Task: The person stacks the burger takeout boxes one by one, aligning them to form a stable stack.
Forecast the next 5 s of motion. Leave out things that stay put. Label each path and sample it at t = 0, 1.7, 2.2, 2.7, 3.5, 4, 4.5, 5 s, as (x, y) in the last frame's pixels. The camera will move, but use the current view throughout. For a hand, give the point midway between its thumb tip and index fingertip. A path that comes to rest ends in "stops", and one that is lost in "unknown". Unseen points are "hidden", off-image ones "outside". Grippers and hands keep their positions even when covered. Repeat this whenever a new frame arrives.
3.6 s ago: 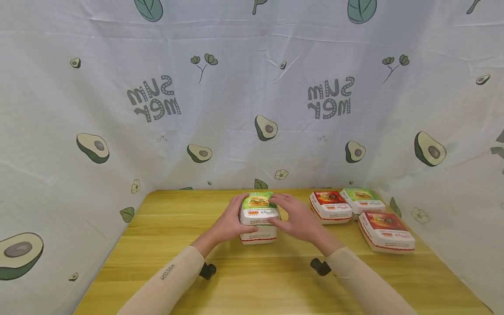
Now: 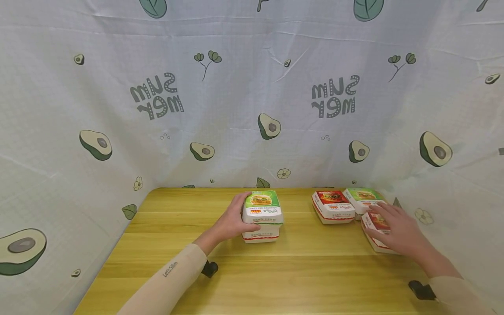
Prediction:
red and white burger box: (388, 231) (387, 232) (387, 232) (388, 232) (384, 231) (380, 229) (373, 224) (363, 220)
right hand: (378, 221) (388, 231) (391, 235) (394, 234) (391, 233) (387, 231) (381, 228) (370, 223)

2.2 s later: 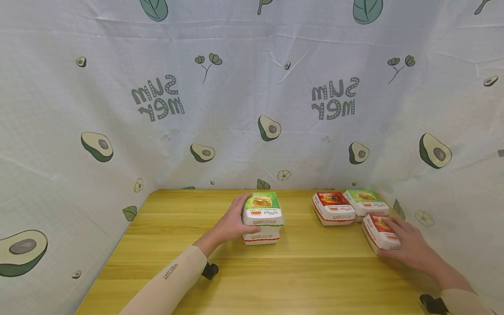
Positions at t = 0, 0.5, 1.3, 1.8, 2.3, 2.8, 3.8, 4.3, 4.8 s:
red and white burger box: (387, 234) (388, 234) (384, 232) (380, 230) (374, 225) (363, 221) (337, 208) (324, 205) (313, 203)
right hand: (391, 236) (394, 236) (392, 235) (387, 233) (381, 229) (370, 225) (345, 212) (330, 209) (320, 208)

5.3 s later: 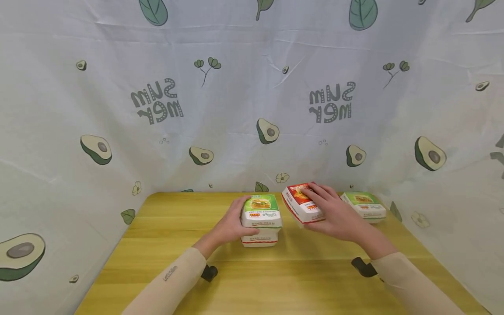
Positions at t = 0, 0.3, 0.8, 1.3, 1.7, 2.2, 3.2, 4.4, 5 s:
red and white burger box: (304, 204) (299, 201) (290, 198) (282, 197) (276, 197) (272, 197) (269, 197) stops
right hand: (312, 209) (308, 206) (298, 203) (290, 202) (283, 202) (279, 203) (282, 198) (280, 200) (278, 200)

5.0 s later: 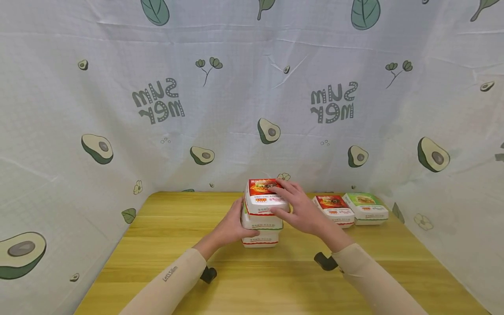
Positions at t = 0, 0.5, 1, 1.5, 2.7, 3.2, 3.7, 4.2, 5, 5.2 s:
left hand: (265, 215) (265, 215) (264, 214) (263, 214) (264, 212) (261, 204) (263, 200) stops

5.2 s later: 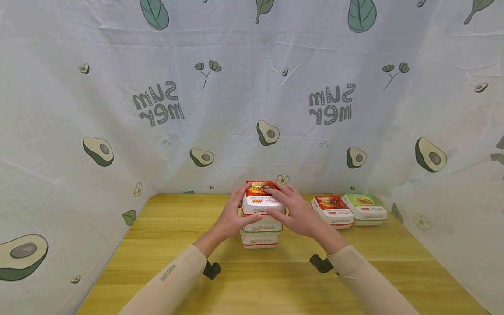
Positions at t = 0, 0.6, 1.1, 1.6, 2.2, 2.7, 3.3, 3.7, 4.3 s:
right hand: (275, 203) (278, 201) (287, 200) (301, 202) (315, 205) (324, 206) (331, 208) (334, 210) (338, 212)

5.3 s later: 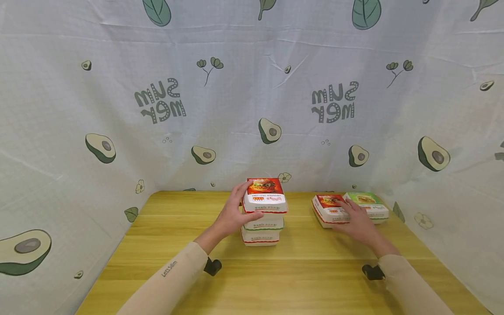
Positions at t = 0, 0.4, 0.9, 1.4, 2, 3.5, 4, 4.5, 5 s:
red and white burger box: (333, 211) (334, 211) (333, 211) (333, 211) (333, 211) (332, 210) (329, 208) (326, 206) (324, 203)
right hand: (344, 216) (344, 216) (345, 217) (346, 217) (345, 217) (345, 215) (342, 212) (341, 210) (338, 206)

